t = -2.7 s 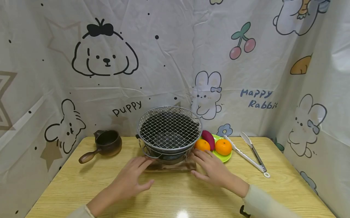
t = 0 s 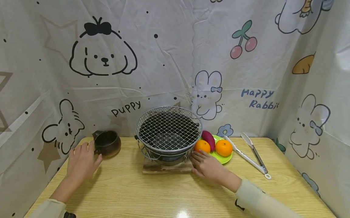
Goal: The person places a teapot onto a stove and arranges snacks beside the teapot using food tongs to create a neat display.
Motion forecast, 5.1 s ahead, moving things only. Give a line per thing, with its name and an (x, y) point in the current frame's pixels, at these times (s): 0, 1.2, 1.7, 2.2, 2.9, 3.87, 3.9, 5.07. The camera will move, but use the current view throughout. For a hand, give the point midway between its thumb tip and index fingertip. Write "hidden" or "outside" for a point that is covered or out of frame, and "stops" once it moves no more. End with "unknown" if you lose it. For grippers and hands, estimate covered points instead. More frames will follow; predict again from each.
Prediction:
brown clay teapot with side handle: (107, 145) (107, 144) (107, 144) (107, 145) (107, 145) (105, 138) (105, 138) (110, 129)
left hand: (99, 148) (94, 154) (95, 153) (95, 154) (94, 154) (93, 150) (92, 150) (95, 142)

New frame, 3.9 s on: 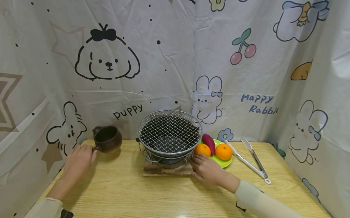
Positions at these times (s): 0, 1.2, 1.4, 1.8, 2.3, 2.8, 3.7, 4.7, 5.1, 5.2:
brown clay teapot with side handle: (108, 139) (112, 131) (112, 128) (112, 123) (116, 118) (120, 110) (133, 102) (152, 100) (159, 99) (159, 99)
left hand: (94, 151) (97, 143) (97, 139) (96, 135) (99, 129) (103, 121) (114, 113) (132, 108) (139, 106) (141, 106)

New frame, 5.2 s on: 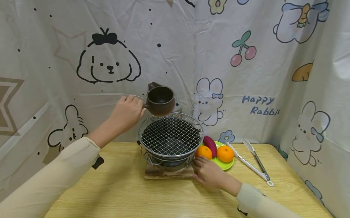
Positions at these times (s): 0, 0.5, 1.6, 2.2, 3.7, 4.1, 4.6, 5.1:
brown clay teapot with side handle: (160, 101) (165, 104) (168, 107) (168, 109) (169, 113) stops
left hand: (142, 108) (146, 110) (150, 109) (151, 111) (152, 114) stops

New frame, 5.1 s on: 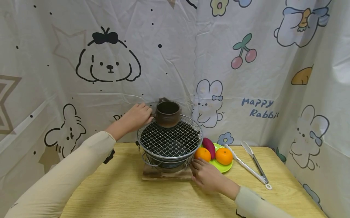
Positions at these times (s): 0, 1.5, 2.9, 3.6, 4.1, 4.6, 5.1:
left hand: (151, 116) (152, 118) (155, 114) (152, 114) (147, 123) (140, 133) unknown

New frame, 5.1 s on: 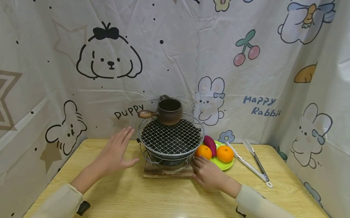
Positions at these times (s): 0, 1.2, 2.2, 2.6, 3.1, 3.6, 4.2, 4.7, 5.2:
right hand: (191, 167) (191, 167) (191, 167) (191, 167) (197, 163) (213, 148) (233, 143) (240, 146) (243, 150)

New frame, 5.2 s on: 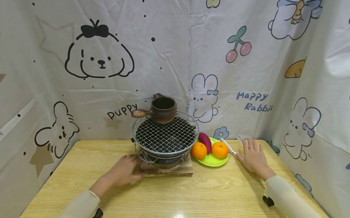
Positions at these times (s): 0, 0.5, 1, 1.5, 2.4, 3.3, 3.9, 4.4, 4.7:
metal and white food tongs: (247, 159) (247, 158) (245, 158) (244, 158) (246, 157) (254, 154) (256, 141) (256, 135) (247, 130)
right hand: (237, 146) (236, 148) (236, 150) (236, 150) (236, 150) (245, 145) (247, 136) (248, 131) (241, 127)

